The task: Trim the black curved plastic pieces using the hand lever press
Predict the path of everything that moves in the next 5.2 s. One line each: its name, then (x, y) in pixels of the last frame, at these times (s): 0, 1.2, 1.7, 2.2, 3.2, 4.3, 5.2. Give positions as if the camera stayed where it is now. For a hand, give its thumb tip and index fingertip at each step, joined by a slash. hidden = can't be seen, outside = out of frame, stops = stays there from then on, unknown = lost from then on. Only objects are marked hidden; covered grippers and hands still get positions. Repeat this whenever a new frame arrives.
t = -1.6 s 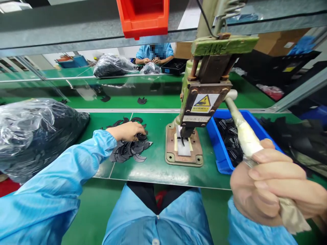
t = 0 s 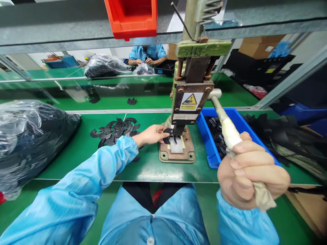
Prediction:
press lever with taped handle: (230, 133) hidden hidden hidden hidden hidden (284, 74)
curved plastic piece: (175, 137) (175, 137) (171, 153) (166, 174) hidden hidden hidden
curved plastic piece: (168, 135) (141, 141) (123, 174) (108, 199) (97, 191) (124, 195) (140, 98)
left hand: (172, 136)/(167, 136) (162, 137)/(161, 136) (152, 179)/(153, 168) (155, 181)/(151, 179) (148, 173)/(140, 167) (153, 172)/(148, 175) (153, 118)/(153, 119)

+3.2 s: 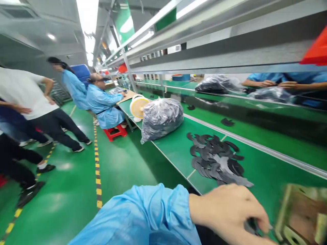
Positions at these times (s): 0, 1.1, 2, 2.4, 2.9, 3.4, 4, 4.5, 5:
curved plastic piece: (253, 226) outside (291, 143) stops
left hand: outside/(262, 232) outside (286, 174)/(284, 176) (254, 242)/(266, 231) (252, 218)/(260, 215) outside outside outside (310, 226)/(321, 231)

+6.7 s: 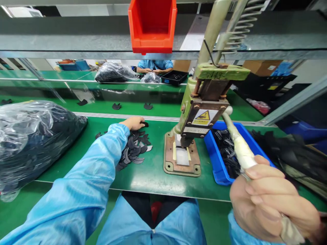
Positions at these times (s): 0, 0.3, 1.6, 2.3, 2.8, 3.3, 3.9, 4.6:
press lever with taped handle: (244, 152) (245, 154) hidden (243, 152) (242, 153) (241, 154) (243, 154) outside
curved plastic piece: (145, 124) (157, 129) (180, 149) stops
curved plastic piece: hidden hidden hidden (136, 148) (145, 140) (171, 145) stops
left hand: (144, 125)/(144, 125) (160, 126)/(159, 131) (166, 136)/(163, 133) (136, 154)/(136, 148) (152, 138)/(143, 142) (176, 146)/(171, 145) (177, 147)/(173, 146) (178, 147)/(174, 148)

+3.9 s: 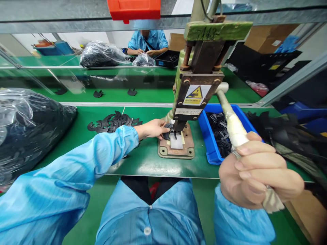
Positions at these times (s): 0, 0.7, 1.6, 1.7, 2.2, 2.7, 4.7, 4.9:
press lever with taped handle: (236, 130) hidden (272, 64) stops
small black plastic clip: hidden (176, 132) (162, 171) (159, 169) (157, 164) (155, 160) hidden hidden
curved plastic piece: (175, 133) (174, 131) (158, 170) (155, 168) (154, 162) hidden hidden hidden
curved plastic piece: (167, 131) (168, 131) (160, 165) (158, 164) (158, 163) (151, 155) (150, 96) (150, 96)
left hand: (172, 132)/(168, 131) (173, 131)/(168, 132) (148, 166)/(150, 165) (149, 164)/(149, 163) (152, 165)/(153, 159) (148, 154)/(146, 156) (155, 153)/(155, 146) (156, 172)/(158, 156)

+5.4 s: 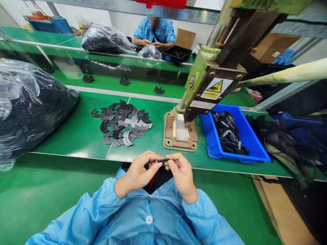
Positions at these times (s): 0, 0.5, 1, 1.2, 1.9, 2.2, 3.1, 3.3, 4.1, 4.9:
press lever with taped handle: (299, 73) (299, 73) outside outside (266, 123) stops
small black plastic clip: (162, 161) (167, 160) (181, 126) (183, 127) stops
left hand: (159, 164)/(162, 160) (168, 163)/(166, 159) (178, 126)/(180, 126) (180, 127)/(182, 128) (148, 115)/(152, 111) (144, 120)/(149, 117) (161, 126)/(159, 121) (154, 132)/(160, 125) (163, 123)/(162, 122) (163, 128)/(159, 124)

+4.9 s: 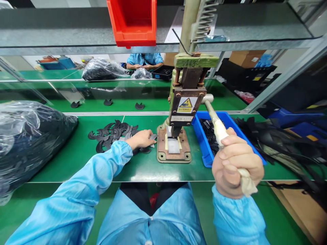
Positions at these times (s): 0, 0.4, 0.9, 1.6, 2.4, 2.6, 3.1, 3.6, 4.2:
curved plastic piece: (153, 138) (159, 133) (168, 131) (169, 134) (170, 137) stops
curved plastic piece: hidden hidden hidden hidden (150, 147) (151, 144) (160, 138) (161, 135) (166, 136)
left hand: (155, 141)/(151, 138) (162, 130)/(156, 134) (173, 137)/(169, 136) unknown
right hand: (223, 163)/(226, 165) (223, 162)/(226, 167) (224, 165)/(226, 167) (222, 163)/(227, 168) (222, 162)/(227, 167) (221, 161)/(230, 169) (222, 161)/(231, 168) (222, 161)/(232, 168) (222, 163)/(235, 168)

